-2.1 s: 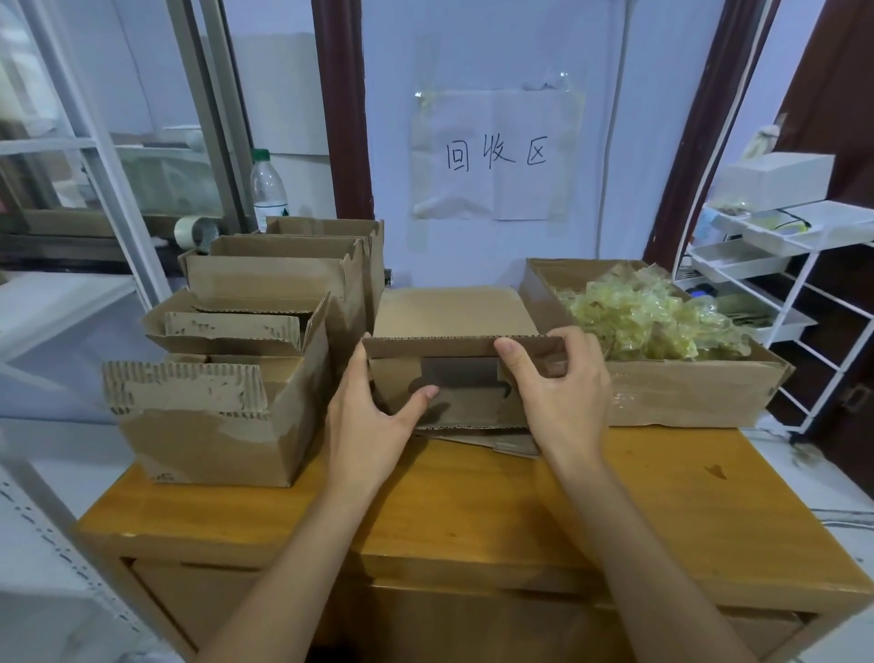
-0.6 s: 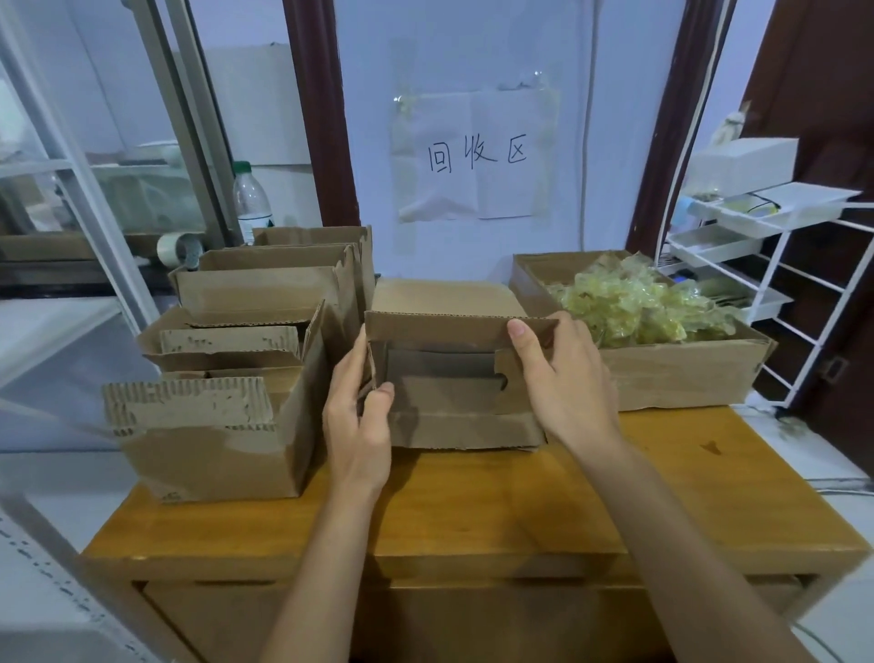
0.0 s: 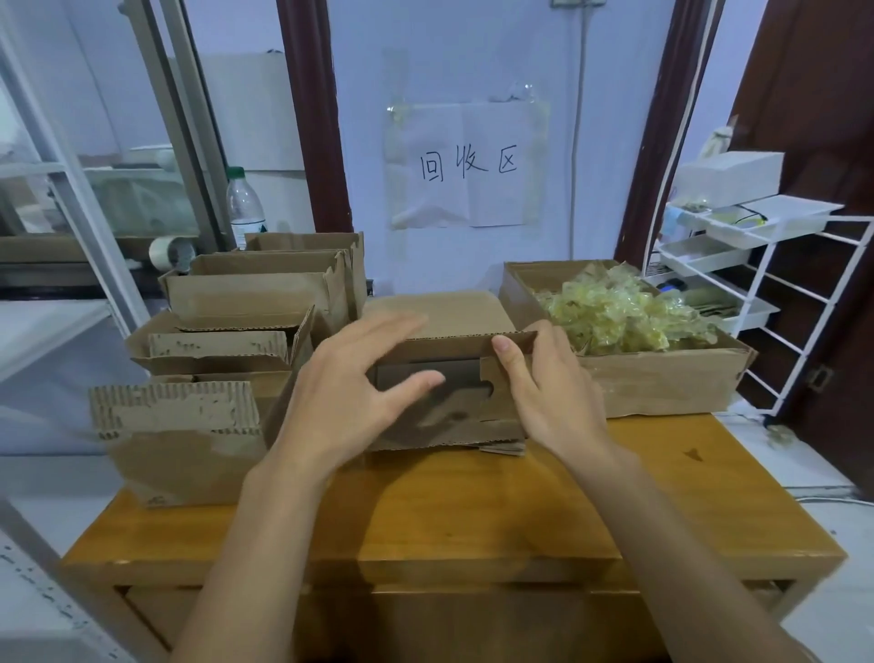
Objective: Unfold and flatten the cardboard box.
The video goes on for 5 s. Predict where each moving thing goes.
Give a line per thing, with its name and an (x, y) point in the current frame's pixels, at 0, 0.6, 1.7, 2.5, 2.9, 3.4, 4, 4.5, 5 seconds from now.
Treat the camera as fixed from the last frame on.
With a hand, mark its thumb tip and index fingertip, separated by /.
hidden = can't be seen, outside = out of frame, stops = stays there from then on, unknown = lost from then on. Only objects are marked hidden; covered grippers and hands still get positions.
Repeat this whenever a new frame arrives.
large brown cardboard box: (440, 366) (442, 369) (446, 371) (479, 378) (466, 397) (464, 391) (487, 361) (459, 381) (453, 418)
left hand: (437, 370)/(421, 310) (419, 336)/(425, 334) (417, 360)/(425, 358) (435, 384)/(424, 353) (402, 398)/(380, 366) (391, 404)/(328, 366) (437, 408)/(395, 404) (390, 421)/(368, 413) (385, 476)/(353, 450)
right hand: (504, 335)/(519, 350) (471, 362)/(531, 339) (539, 327)/(521, 333) (553, 381)/(540, 369) (539, 410)/(527, 393) (543, 417)/(533, 392) (576, 384)/(573, 359) (532, 365)/(531, 342) (513, 405)/(511, 396)

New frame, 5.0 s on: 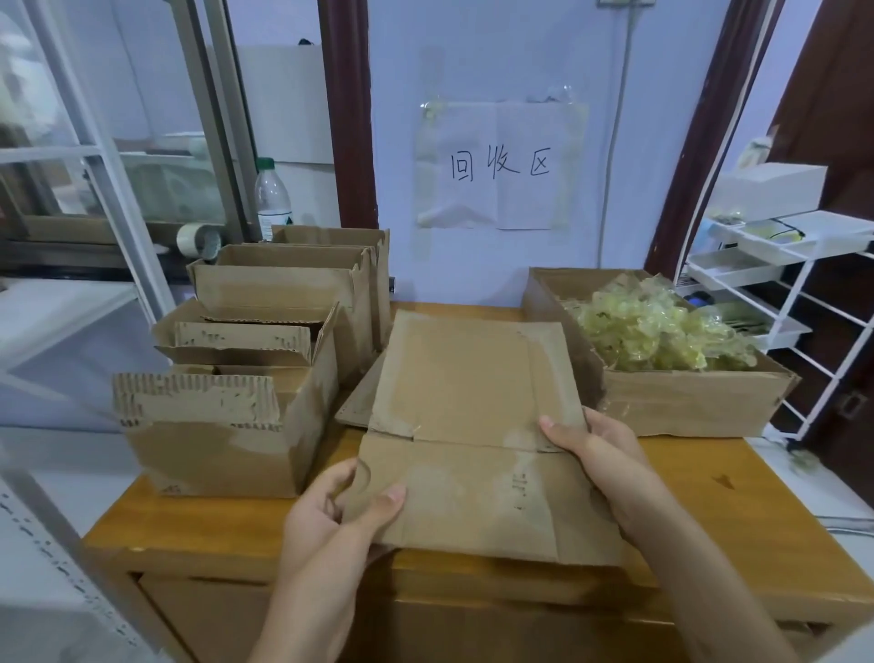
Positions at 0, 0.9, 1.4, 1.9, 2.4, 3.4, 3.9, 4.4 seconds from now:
large brown cardboard box: (475, 427) (472, 387) (464, 384) (468, 387) (471, 382) (473, 378) (469, 361) (471, 343)
left hand: (403, 483)/(372, 453) (398, 406)/(364, 372) (402, 406)/(364, 369) (411, 402)/(380, 372) (413, 411)/(384, 372) (456, 442)/(439, 384) (460, 417)/(452, 375) (476, 389)/(452, 353)
right hand: (538, 417)/(535, 408) (496, 404)/(527, 377) (522, 405)/(530, 376) (533, 410)/(562, 374) (539, 408)/(554, 385) (472, 462)/(491, 430) (514, 425)/(486, 388) (487, 388)/(484, 366)

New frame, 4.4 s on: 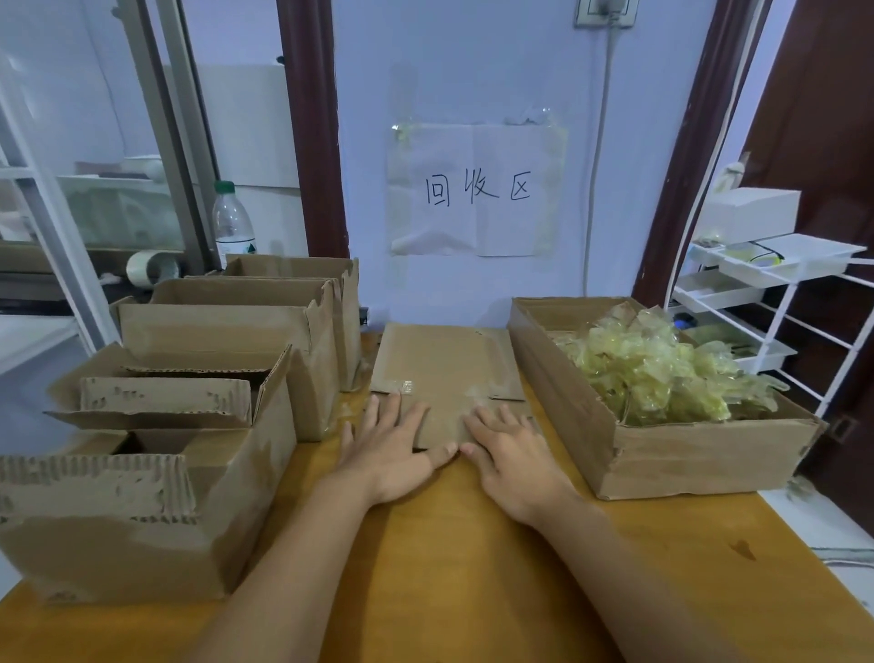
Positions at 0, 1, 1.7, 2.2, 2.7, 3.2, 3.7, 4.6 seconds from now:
large brown cardboard box: (448, 387) (445, 370) (443, 367) (444, 364) (444, 369) (445, 357) stops
left hand: (454, 440)/(427, 396) (424, 421)/(430, 375) (419, 415)/(422, 384) (429, 404)/(428, 378) (434, 434)/(425, 409) (442, 492)/(428, 445) (434, 505)/(421, 458) (432, 501)/(419, 467)
right hand: (467, 438)/(464, 411) (465, 432)/(467, 389) (473, 418)/(466, 388) (475, 411)/(475, 386) (501, 440)/(495, 422) (489, 490)/(494, 453) (489, 502)/(495, 473) (500, 513)/(501, 487)

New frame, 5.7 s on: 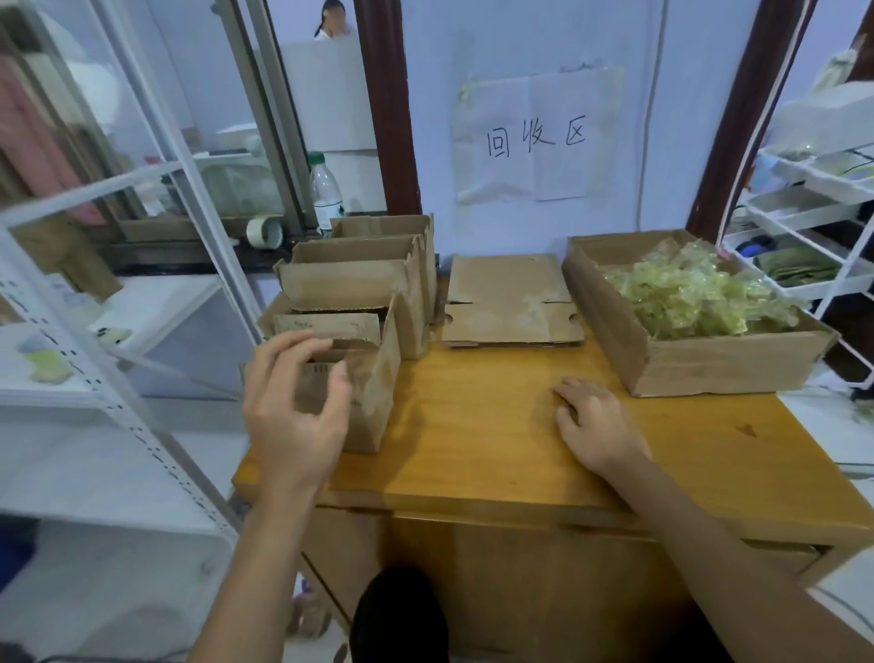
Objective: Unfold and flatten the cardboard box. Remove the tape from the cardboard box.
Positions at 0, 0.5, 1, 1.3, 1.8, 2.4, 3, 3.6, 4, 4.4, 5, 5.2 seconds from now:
small taped cardboard box: (335, 401) (324, 405) (444, 371) (511, 342) (524, 344) (537, 367) (545, 358) (541, 365) (542, 363) (553, 363) stops
clear packing tape strip: hidden hidden hidden hidden hidden (538, 369) (549, 359) (546, 354) (514, 361) (497, 362) (582, 346) (582, 346)
left hand: (334, 364)/(323, 341) (303, 409)/(279, 386) (416, 394)/(381, 363) (488, 363)/(458, 329) (477, 361)/(470, 346) (471, 368)/(477, 359) (526, 394)/(487, 344) (533, 392)/(472, 327) (537, 393)/(482, 335) (514, 389)/(485, 338) stops
right hand: (563, 404)/(557, 384) (348, 424)/(381, 352) (508, 361)/(506, 336) (558, 363)/(571, 324) (571, 375)/(583, 352) (585, 371)/(589, 358) (604, 357)/(595, 357) (604, 360)/(602, 353) (536, 364)/(537, 341) (483, 386)/(492, 347) (497, 367)/(500, 360) (500, 362)/(501, 356)

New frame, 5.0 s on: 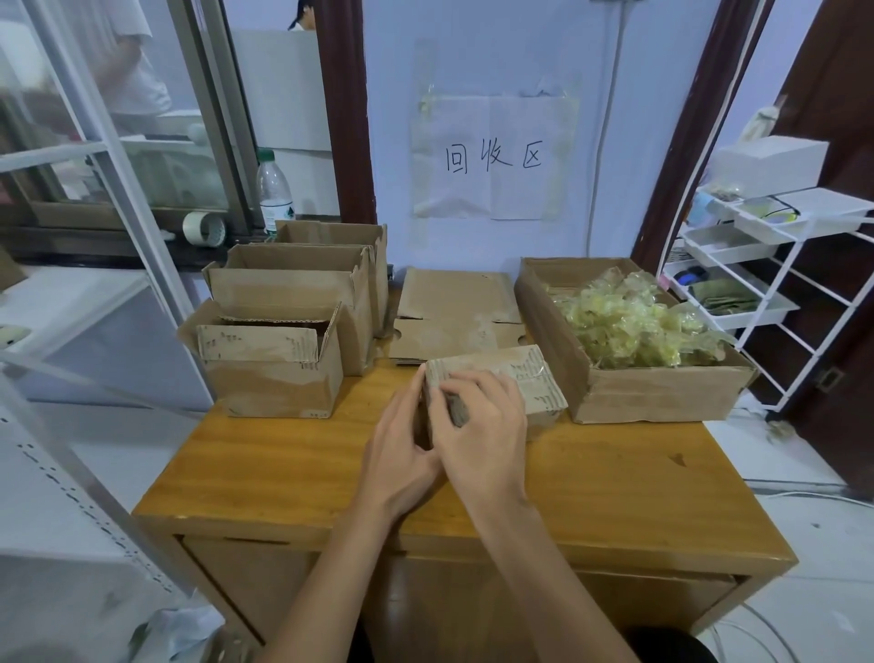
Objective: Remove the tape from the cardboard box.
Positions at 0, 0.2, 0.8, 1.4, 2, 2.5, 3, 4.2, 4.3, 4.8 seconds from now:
clear packing tape strip: (526, 375) (526, 374) (460, 389) (471, 386) (481, 393) (482, 394) (482, 390) (487, 390) (487, 390) (503, 382)
left hand: (457, 421)/(427, 361) (460, 418)/(427, 362) (476, 423)/(428, 361) (442, 375)/(439, 367) (449, 384)/(447, 373) (445, 381)/(446, 373) (443, 383)/(445, 374) stops
right hand: (440, 393)/(443, 386) (443, 388)/(444, 381) (482, 376)/(480, 384) (491, 378)/(493, 372) (503, 385)/(498, 372) (502, 383)/(494, 382) (482, 392)/(479, 388) (488, 374)/(491, 399) (485, 375)/(492, 399) (511, 362)/(510, 387)

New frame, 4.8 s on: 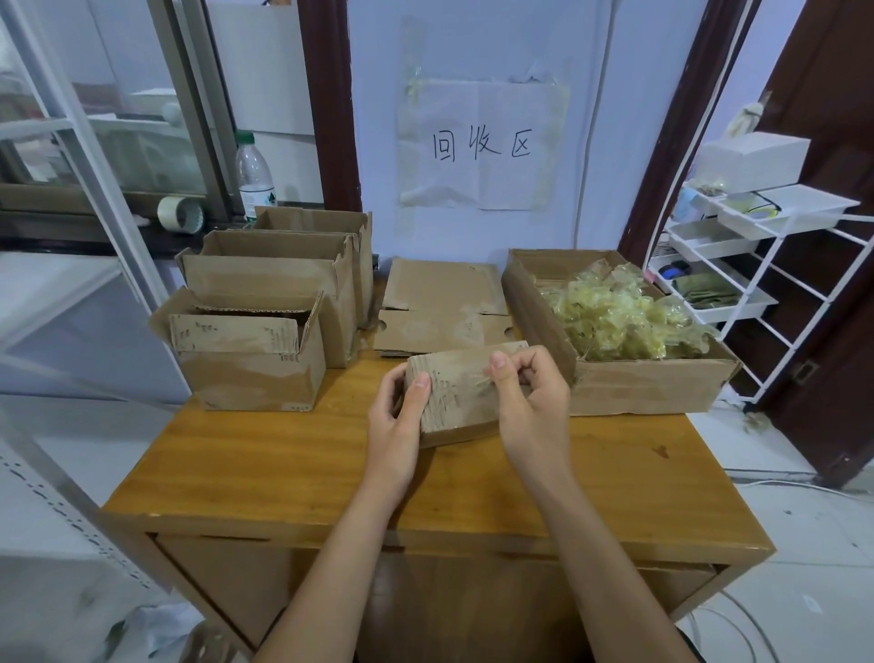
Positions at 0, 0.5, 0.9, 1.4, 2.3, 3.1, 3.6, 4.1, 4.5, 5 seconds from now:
clear packing tape strip: (489, 375) (478, 378) (477, 379) (476, 376) (495, 369) (487, 372) (485, 378) (496, 374) (508, 371) (509, 370)
right hand: (498, 354)/(496, 380) (471, 380)/(472, 379) (478, 384)/(478, 376) (480, 388)/(480, 379) (503, 374)/(505, 367) (475, 383)/(491, 349) (478, 381)/(486, 377) (499, 374)/(500, 376) (522, 364)/(519, 376) (514, 364)/(522, 369)

